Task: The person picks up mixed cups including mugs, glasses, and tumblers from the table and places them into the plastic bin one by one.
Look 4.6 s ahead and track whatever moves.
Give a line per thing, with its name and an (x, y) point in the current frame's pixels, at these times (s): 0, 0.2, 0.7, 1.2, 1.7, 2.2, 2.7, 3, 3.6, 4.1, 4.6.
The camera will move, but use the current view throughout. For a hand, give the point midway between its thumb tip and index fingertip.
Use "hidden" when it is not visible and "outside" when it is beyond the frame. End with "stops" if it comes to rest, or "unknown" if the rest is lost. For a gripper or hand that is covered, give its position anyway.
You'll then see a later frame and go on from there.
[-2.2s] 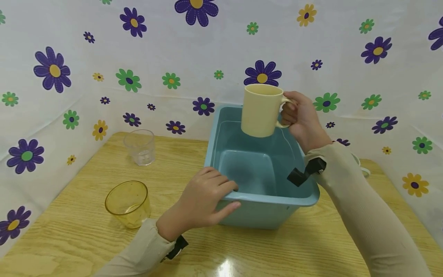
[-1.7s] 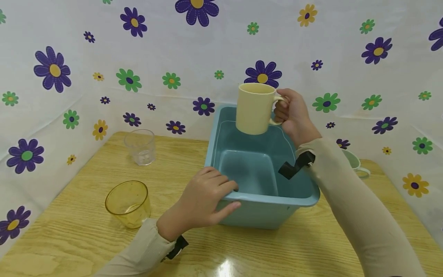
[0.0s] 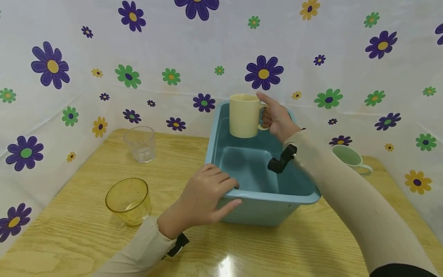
pale yellow mug: (244, 116) (241, 117) (238, 123) (240, 133) (238, 139) (236, 142) stops
right hand: (255, 104) (252, 105) (245, 108) (244, 118) (240, 125) (239, 129) (238, 131) (240, 133) (238, 142) (240, 141) (240, 138)

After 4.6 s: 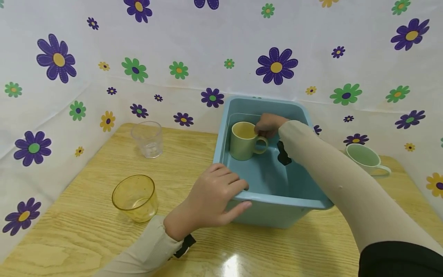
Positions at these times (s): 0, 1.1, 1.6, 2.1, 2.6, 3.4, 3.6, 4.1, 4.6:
right hand: (249, 135) (254, 117) (261, 109) (285, 100) (336, 102) (383, 130) (388, 135) (395, 145) (393, 150)

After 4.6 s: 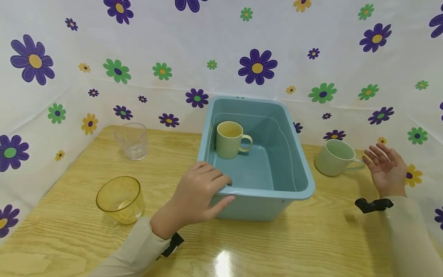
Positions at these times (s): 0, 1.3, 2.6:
pale green mug: (334, 158) (334, 158) (333, 167)
right hand: (366, 144) (338, 146) (321, 154)

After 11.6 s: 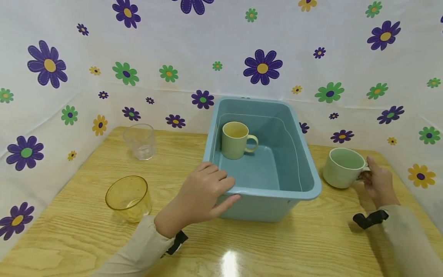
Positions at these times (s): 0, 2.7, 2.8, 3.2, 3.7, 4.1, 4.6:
pale green mug: (343, 168) hidden hidden hidden (295, 94) (275, 99) (263, 105)

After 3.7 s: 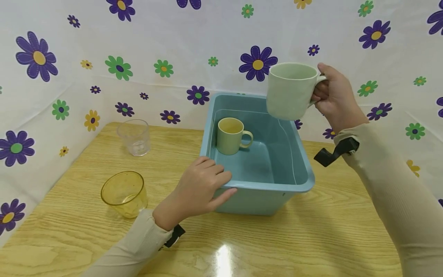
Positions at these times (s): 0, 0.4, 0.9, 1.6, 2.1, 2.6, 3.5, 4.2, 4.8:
pale green mug: (290, 91) (270, 95) (258, 101) (251, 107) (248, 112) (245, 116) (235, 129) (234, 145) (237, 150)
right hand: (309, 74) (289, 81) (271, 85) (263, 90) (251, 94) (251, 98) (243, 114) (237, 128) (235, 134)

